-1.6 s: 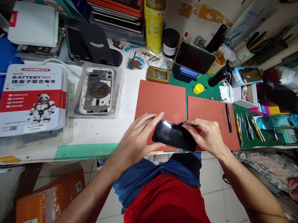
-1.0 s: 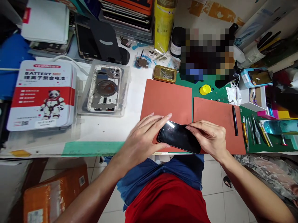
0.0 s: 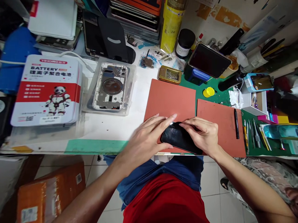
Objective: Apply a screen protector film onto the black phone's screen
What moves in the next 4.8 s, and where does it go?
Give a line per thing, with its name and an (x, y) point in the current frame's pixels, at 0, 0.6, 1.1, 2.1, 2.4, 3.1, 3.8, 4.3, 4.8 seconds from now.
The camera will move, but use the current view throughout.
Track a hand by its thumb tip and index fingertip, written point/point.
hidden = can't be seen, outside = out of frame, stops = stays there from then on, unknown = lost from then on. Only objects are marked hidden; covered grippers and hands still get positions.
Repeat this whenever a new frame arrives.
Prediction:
black smartphone: (182, 138) (185, 138) (187, 139) (188, 139) (189, 139) (185, 138) stops
thin dark glossy card: (183, 123) (195, 122) (195, 122) (195, 122) (195, 122) (195, 122) (194, 126) (187, 124) (186, 122)
small black bottle: (231, 81) (231, 81) (240, 82) (208, 131) (208, 131) (237, 91) (233, 86) stops
left hand: (170, 144)/(177, 115) (170, 143)/(176, 113) (173, 143)/(176, 110) (174, 143)/(175, 109) (175, 144)/(175, 109) (170, 142)/(176, 113) stops
right hand: (184, 124)/(180, 126) (209, 116)/(204, 113) (231, 85)/(242, 77) (214, 134)/(202, 124) (212, 134)/(203, 125) (231, 89)/(242, 85) (187, 129)/(185, 125) (186, 123)/(183, 127) (181, 122)/(180, 125)

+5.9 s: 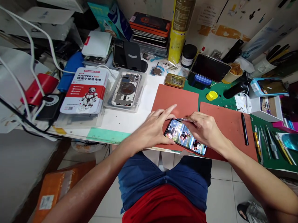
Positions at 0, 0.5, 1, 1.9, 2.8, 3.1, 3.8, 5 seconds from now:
thin dark glossy card: (186, 120) (202, 127) (209, 130) (202, 124) (186, 120) (188, 120) (186, 118) (187, 111)
left hand: (172, 141)/(179, 105) (171, 141)/(178, 106) (173, 139)/(178, 106) (174, 140)/(174, 109) (171, 140)/(177, 113) (172, 140)/(177, 112) stops
right hand: (185, 121)/(183, 126) (199, 127)/(198, 132) (206, 131)/(206, 135) (199, 127)/(196, 130) (188, 122)/(185, 125) (186, 121)/(184, 125) (184, 120)/(183, 123) (179, 118)/(178, 120)

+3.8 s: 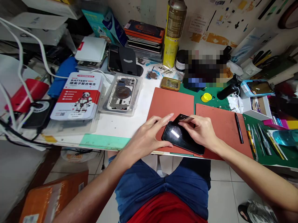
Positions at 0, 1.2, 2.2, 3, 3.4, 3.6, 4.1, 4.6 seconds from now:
thin dark glossy card: (183, 120) (184, 113) (181, 122) (183, 114) (183, 113) (183, 112) (182, 121) (197, 112)
right hand: (182, 122)/(180, 126) (176, 121)/(175, 122) (178, 122)/(176, 126) (177, 119)/(175, 122) (176, 119)/(175, 122) (176, 119)/(176, 121) (178, 121)/(174, 123) (191, 115)/(189, 115)

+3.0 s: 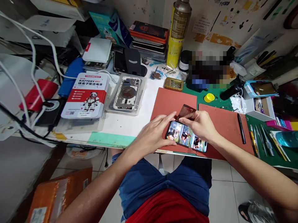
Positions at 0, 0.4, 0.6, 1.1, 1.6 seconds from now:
thin dark glossy card: (186, 113) (186, 112) (186, 112) (185, 121) (200, 112)
right hand: (180, 119)/(178, 121) (179, 119)/(178, 121) (179, 119)/(179, 121) (181, 121)/(177, 123) (194, 115)/(193, 115)

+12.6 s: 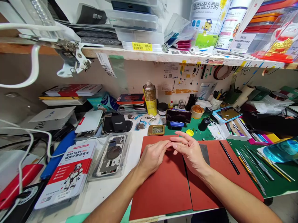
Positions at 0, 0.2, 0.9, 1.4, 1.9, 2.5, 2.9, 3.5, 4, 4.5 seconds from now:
left hand: (167, 146)/(173, 144) (167, 146)/(173, 144) (169, 144)/(172, 142) (173, 152)/(176, 150) (171, 152)/(171, 153) (173, 147)/(174, 156) (171, 152)/(177, 148) (169, 157)/(173, 156) (166, 140)/(169, 137) (170, 147)/(171, 160)
right hand: (173, 145)/(175, 133) (173, 145)/(175, 133) (175, 141)/(176, 138) (170, 151)/(170, 154) (170, 153)/(172, 155) (171, 143)/(169, 156) (170, 149)/(170, 156) (171, 157)/(171, 158) (173, 141)/(167, 152) (171, 148)/(168, 157)

